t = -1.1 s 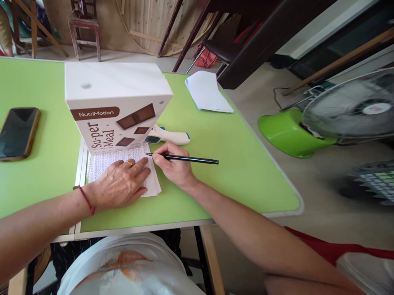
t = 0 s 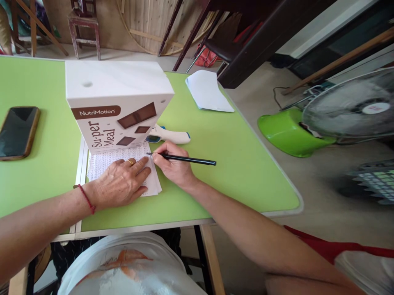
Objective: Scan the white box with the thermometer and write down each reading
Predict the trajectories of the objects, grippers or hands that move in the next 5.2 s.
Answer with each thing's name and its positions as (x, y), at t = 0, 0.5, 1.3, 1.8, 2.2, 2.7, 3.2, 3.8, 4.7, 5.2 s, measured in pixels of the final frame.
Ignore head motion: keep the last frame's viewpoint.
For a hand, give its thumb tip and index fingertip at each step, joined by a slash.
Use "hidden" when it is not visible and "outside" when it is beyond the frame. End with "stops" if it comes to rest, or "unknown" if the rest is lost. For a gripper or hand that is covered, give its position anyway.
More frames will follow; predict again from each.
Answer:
white NutriMotion Super Meal box: (118, 107) (118, 107) (118, 107) (118, 107) (118, 107) (118, 107) (116, 108) (114, 109) (123, 134) (122, 134)
black pen: (182, 158) (183, 158) (185, 157) (185, 157) (185, 158) (156, 167) (143, 181) (113, 193) stops
white and blue infrared thermometer: (167, 135) (167, 135) (167, 135) (167, 135) (167, 135) (167, 135) (167, 135) (163, 123) hidden (137, 167)
left hand: (144, 186)/(146, 172) (144, 186)/(146, 172) (143, 186)/(145, 172) (144, 186)/(145, 172) (143, 186)/(145, 172) (129, 157)/(120, 154) unknown
right hand: (154, 154)/(158, 159) (155, 154)/(159, 159) (157, 154)/(160, 157) (157, 153)/(160, 157) (157, 154)/(160, 158) (167, 152)/(161, 154) (161, 163)/(155, 159) (160, 135)/(160, 124) (137, 189)/(135, 176) (122, 176)/(123, 167)

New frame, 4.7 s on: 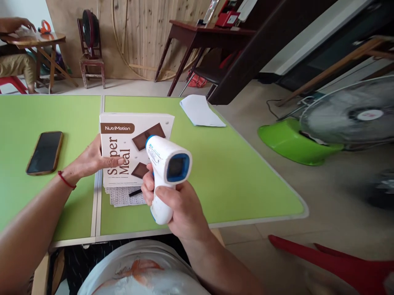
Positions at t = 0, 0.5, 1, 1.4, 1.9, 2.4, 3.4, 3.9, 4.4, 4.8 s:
white NutriMotion Super Meal box: (134, 149) (134, 149) (135, 149) (135, 149) (135, 149) (134, 147) (127, 126) stops
black pen: (139, 192) (139, 192) (139, 192) (139, 192) (139, 192) (139, 192) (139, 192) (139, 192) (166, 154) (179, 157)
white and blue infrared thermometer: (166, 174) (152, 170) (152, 170) (152, 170) (152, 171) (153, 165) (162, 152) stops
left hand: (128, 163)/(128, 149) (129, 165)/(132, 138) (129, 165)/(131, 139) (129, 164)/(131, 138) (130, 165)/(133, 139) (126, 162)/(126, 140) (121, 153)/(109, 126) (121, 156)/(107, 126) unknown
right hand: (153, 188)/(150, 180) (139, 180)/(139, 175) (137, 180)/(138, 177) (137, 180)/(138, 177) (137, 180)/(137, 175) (142, 181)/(142, 176) (161, 159)/(162, 147) (166, 166)/(164, 159) (176, 167)/(177, 169) (162, 164)/(164, 163)

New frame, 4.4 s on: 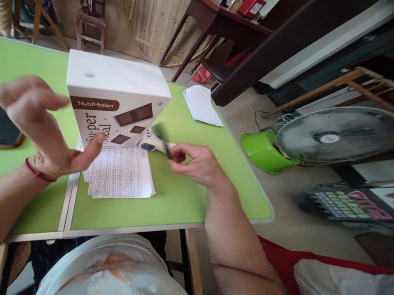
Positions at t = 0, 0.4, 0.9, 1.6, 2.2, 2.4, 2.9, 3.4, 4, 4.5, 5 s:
black pen: (165, 143) (186, 153) (178, 159) (177, 160) (178, 160) (179, 160) (179, 159) (182, 159) (181, 159) (181, 159) (177, 170)
right hand: (166, 161)/(166, 163) (151, 156)/(153, 155) (152, 156)/(154, 161) (150, 157)/(153, 163) (151, 158)/(153, 162) (151, 158)/(154, 162) (152, 157)/(154, 161) (153, 157)/(156, 161) (153, 157)/(156, 161) (153, 158)/(156, 162) (161, 158)/(158, 157)

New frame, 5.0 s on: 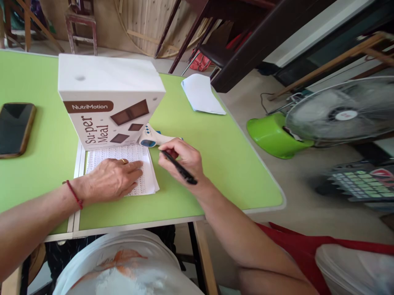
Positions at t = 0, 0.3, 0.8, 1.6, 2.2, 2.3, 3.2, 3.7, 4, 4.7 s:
white NutriMotion Super Meal box: (111, 102) (111, 102) (108, 103) (129, 135) (126, 137) (127, 138) (127, 137) (127, 137) (127, 137) (120, 121)
black pen: (178, 166) (143, 177) stops
white and blue infrared thermometer: (159, 139) (159, 139) (159, 137) (204, 113) (157, 173) (154, 172) (149, 168) (150, 168) (149, 169) (203, 134)
left hand: (137, 180)/(138, 174) (129, 160)/(125, 140) (104, 134)/(98, 113) (115, 152)/(120, 120) (111, 158)/(121, 134) (112, 159)/(120, 136) (112, 159)/(121, 142) (112, 159)/(117, 144) (112, 159)/(119, 142) (105, 143)/(108, 111)
right hand: (162, 154)/(159, 154) (158, 164)/(153, 167) (160, 148)/(159, 134) (185, 133)/(193, 118) (134, 199)/(134, 190) (132, 194)/(134, 183) (125, 187)/(129, 177) (126, 187)/(130, 178) (125, 186)/(129, 177) (169, 173)/(166, 154)

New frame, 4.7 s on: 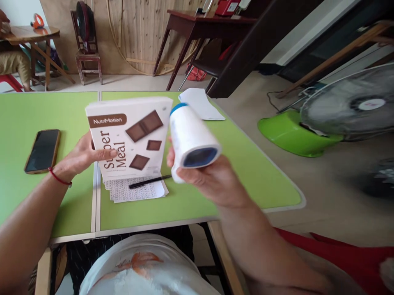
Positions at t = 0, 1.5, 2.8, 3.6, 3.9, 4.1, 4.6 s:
white NutriMotion Super Meal box: (130, 138) (119, 128) stops
black pen: (151, 181) (170, 153) (189, 166) stops
white and blue infrared thermometer: (190, 143) (167, 149) stops
left hand: (120, 155)/(120, 131) (147, 183)/(145, 182) (151, 201)/(161, 185) stops
right hand: (170, 173)/(167, 159) (177, 163)/(179, 166) (163, 167)/(166, 171) stops

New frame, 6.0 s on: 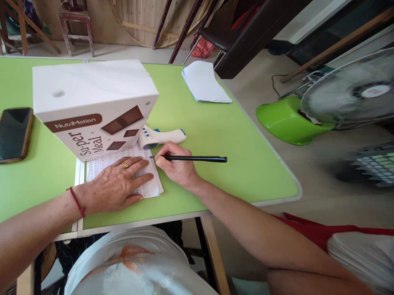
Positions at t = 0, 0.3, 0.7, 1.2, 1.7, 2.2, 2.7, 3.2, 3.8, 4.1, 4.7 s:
white NutriMotion Super Meal box: (97, 109) (97, 109) (97, 109) (101, 122) (104, 134) (117, 159) (123, 166) (123, 168) (123, 167) (123, 167) (92, 102)
black pen: (189, 158) (192, 158) (154, 172) (149, 175) stops
right hand: (158, 157)/(162, 161) (159, 157)/(164, 160) (170, 156)/(165, 160) (172, 159)/(163, 155) (168, 144)/(162, 131) unknown

